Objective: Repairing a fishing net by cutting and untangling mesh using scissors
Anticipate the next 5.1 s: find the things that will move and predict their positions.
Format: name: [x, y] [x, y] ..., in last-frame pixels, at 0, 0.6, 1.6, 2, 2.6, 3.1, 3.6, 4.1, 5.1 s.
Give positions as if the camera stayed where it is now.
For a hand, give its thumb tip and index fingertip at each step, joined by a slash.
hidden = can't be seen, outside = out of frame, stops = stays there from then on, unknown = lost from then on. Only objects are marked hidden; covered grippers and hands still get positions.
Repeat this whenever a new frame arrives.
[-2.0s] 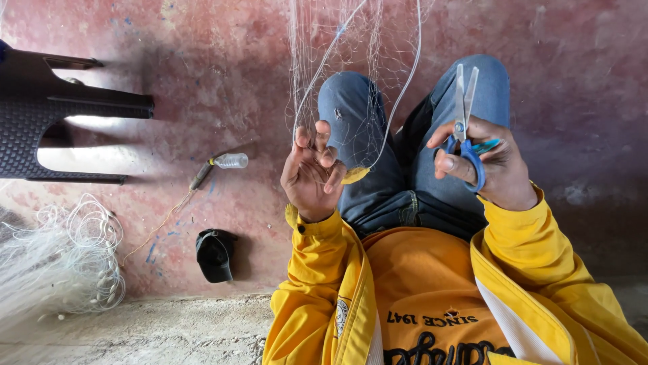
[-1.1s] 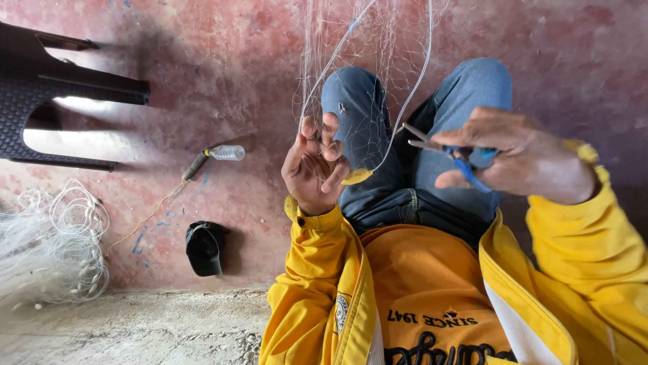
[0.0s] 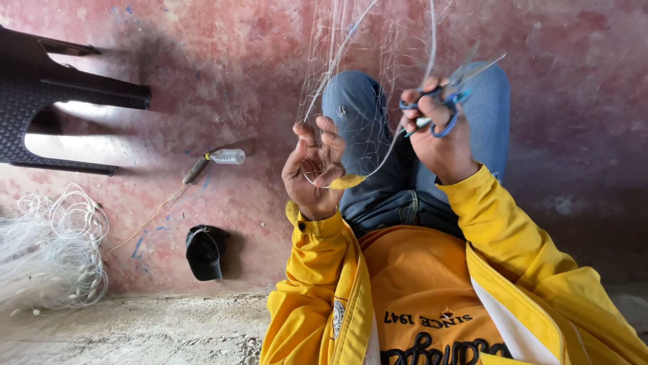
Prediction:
blue-handled scissors: [446, 93] [519, 160] [511, 174] [506, 165] [521, 140] [484, 142] [487, 131] [477, 147] [489, 151]
fishing net with white cord and yellow float: [364, 89] [417, 84] [435, 96] [417, 97] [417, 96] [415, 93] [419, 89] [414, 90] [401, 89]
small teal tool: [458, 98] [526, 171] [517, 187] [513, 178] [526, 154] [497, 156] [503, 148] [493, 161] [503, 166]
left hand: [301, 145]/[294, 127] [335, 118]/[339, 94] [381, 140]/[386, 141] [365, 149]/[366, 148] [385, 154]/[374, 160] [395, 158]/[384, 164] [399, 157]/[397, 152] [397, 159]/[409, 143] [406, 159]/[406, 158]
right hand: [424, 99]/[430, 90] [482, 165]/[498, 157] [473, 181]/[489, 174] [466, 175]/[483, 166] [473, 150]/[493, 135] [430, 158]/[451, 134] [432, 152]/[448, 129] [426, 155]/[444, 138] [435, 174]/[449, 148]

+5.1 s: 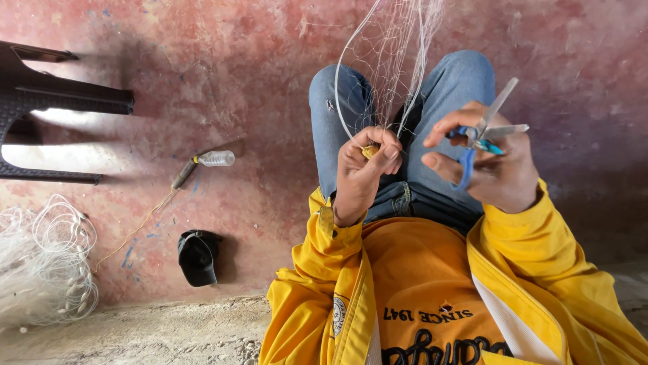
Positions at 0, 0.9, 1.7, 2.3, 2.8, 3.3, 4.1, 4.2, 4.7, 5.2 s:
blue-handled scissors: [477, 135] [431, 164] [434, 162] [437, 163] [436, 166] [432, 162] [436, 159] [437, 158] [437, 158] [445, 158]
fishing net with white cord and yellow float: [387, 77] [378, 86] [378, 90] [382, 88] [385, 90] [381, 90] [384, 84] [384, 86] [382, 91] [377, 89]
small teal tool: [491, 148] [461, 178] [462, 173] [463, 172] [463, 169] [461, 167] [465, 165] [466, 164] [466, 164] [472, 159]
left hand: [395, 148]/[395, 147] [391, 159]/[390, 160] [391, 159]/[387, 164] [393, 158]/[390, 160] [391, 165]/[388, 169] [388, 167]/[387, 172] [388, 168]/[386, 172] [387, 168]/[387, 171] [388, 168]/[387, 170] [377, 154]/[382, 156]
right hand: [424, 161]/[437, 133] [420, 178]/[418, 148] [424, 173]/[419, 151] [426, 177]/[420, 154] [429, 186]/[418, 154] [440, 166]/[418, 150] [441, 164]/[421, 145] [441, 159]/[422, 144] [441, 159]/[424, 142] [429, 180]/[425, 145]

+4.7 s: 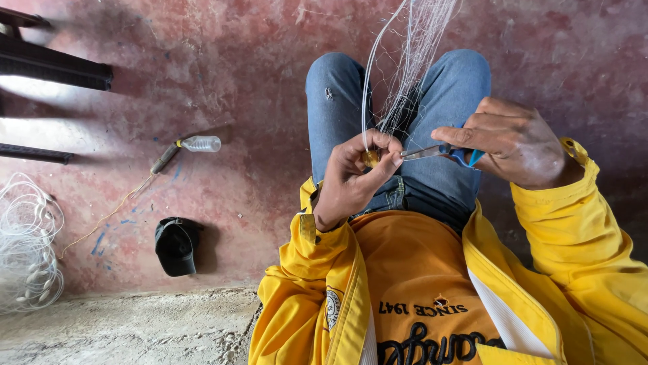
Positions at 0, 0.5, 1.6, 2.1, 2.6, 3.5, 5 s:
blue-handled scissors: [446, 150] [453, 151] [487, 117] [456, 130] [474, 140] [485, 147] [473, 154]
fishing net with white cord and yellow float: [401, 75] [394, 73] [403, 60] [402, 58] [411, 67] [410, 64] [417, 70]
small teal tool: [475, 157] [480, 153] [502, 128] [466, 140] [485, 150] [495, 157] [483, 161]
left hand: [400, 155]/[398, 158] [389, 141]/[393, 144] [364, 128]/[380, 111] [344, 121]/[356, 102] [337, 114]/[350, 108] [342, 122]/[349, 122] [359, 137]/[361, 134]
right hand: [449, 151]/[434, 133] [434, 173]/[434, 136] [439, 129]/[451, 100] [422, 149]/[425, 114] [440, 157]/[441, 126] [453, 159]/[454, 135] [443, 168]/[444, 142]

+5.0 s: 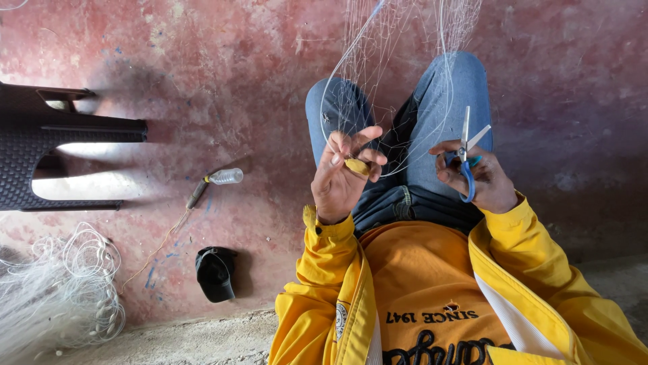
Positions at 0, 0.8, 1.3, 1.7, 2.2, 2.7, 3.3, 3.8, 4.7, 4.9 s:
blue-handled scissors: [463, 154] [473, 150] [506, 116] [512, 122] [496, 88] [465, 101] [469, 131] [451, 133] [416, 112] [387, 108]
fishing net with white cord and yellow float: [388, 86] [384, 74] [394, 74] [404, 70] [391, 69] [393, 70] [393, 74] [387, 74] [361, 77] [361, 77]
small teal tool: [475, 160] [483, 156] [516, 128] [522, 133] [510, 102] [484, 113] [489, 138] [471, 139] [442, 121] [414, 109]
left hand: [340, 157]/[342, 154] [324, 153]/[325, 149] [347, 154]/[351, 154] [348, 154]/[351, 157] [364, 158]/[365, 159] [362, 159]/[362, 157] [349, 153]/[352, 151] [350, 155]/[366, 142] [334, 171]/[341, 171] [337, 172]/[344, 173]
right hand: [436, 173]/[432, 147] [446, 166]/[443, 140] [473, 138]/[469, 111] [480, 140]/[481, 124] [445, 118]/[462, 81] [418, 121]/[428, 104] [421, 160]/[428, 137] [409, 157]/[411, 136] [382, 140]/[386, 60] [366, 127]/[357, 44]

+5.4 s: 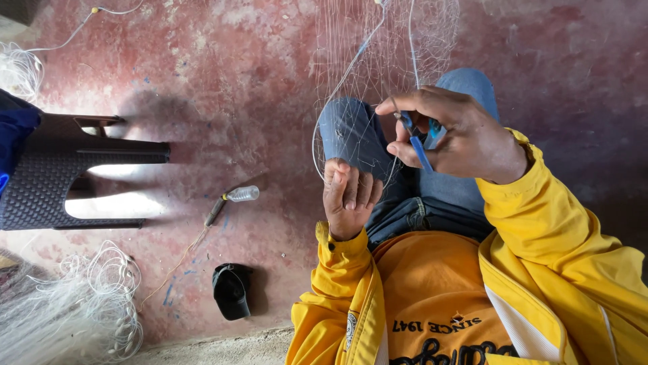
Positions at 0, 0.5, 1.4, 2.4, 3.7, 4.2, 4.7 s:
blue-handled scissors: [412, 132] [424, 133] [433, 129] [420, 140] [427, 166] [422, 167] [419, 170]
fishing net with white cord and yellow float: [372, 91] [371, 92] [370, 99] [369, 108] [355, 115] [347, 122] [347, 125]
small teal tool: [433, 130] [446, 130] [454, 132] [443, 140] [457, 152] [446, 149] [442, 152]
left hand: [340, 172]/[348, 173] [342, 171]/[349, 170] [350, 172]/[355, 166] [345, 169]/[349, 158] [335, 168]/[338, 151] stops
right hand: [388, 148]/[382, 113] [401, 150]/[393, 114] [412, 153]/[406, 106] [399, 157]/[390, 111] [443, 198]/[418, 164] [432, 196]/[409, 168] [426, 195]/[407, 172]

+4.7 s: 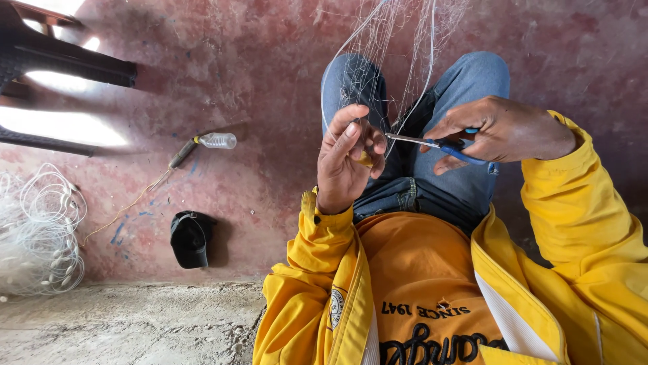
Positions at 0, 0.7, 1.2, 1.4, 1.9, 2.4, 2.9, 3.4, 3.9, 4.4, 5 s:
blue-handled scissors: [440, 146] [449, 157] [442, 169] [433, 176] [435, 188] [430, 181] [425, 172] [426, 173] [428, 172] [445, 164] [450, 142]
fishing net with white cord and yellow float: [379, 77] [380, 77] [360, 77] [334, 79] [354, 86] [369, 87] [381, 86] [384, 87] stops
small teal tool: [471, 131] [478, 147] [473, 163] [461, 170] [465, 185] [459, 180] [451, 177] [452, 178] [453, 177] [469, 166] [464, 151]
left hand: [352, 129]/[363, 109] [367, 130]/[377, 100] [333, 148]/[336, 151] [336, 159]/[336, 164] [329, 168]/[334, 169] [372, 156]/[349, 164] [385, 162]/[357, 167] [389, 162]/[361, 169] [391, 161]/[362, 168] [381, 154]/[361, 160] [358, 154]/[352, 157]
right hand: [441, 174]/[426, 146] [443, 187]/[431, 162] [436, 199]/[430, 177] [426, 203]/[419, 181] [428, 212]/[420, 190] [420, 204]/[415, 177] [413, 185]/[411, 161] [415, 185]/[413, 163] [415, 188]/[411, 163] [423, 187]/[422, 156] [426, 166]/[432, 114]

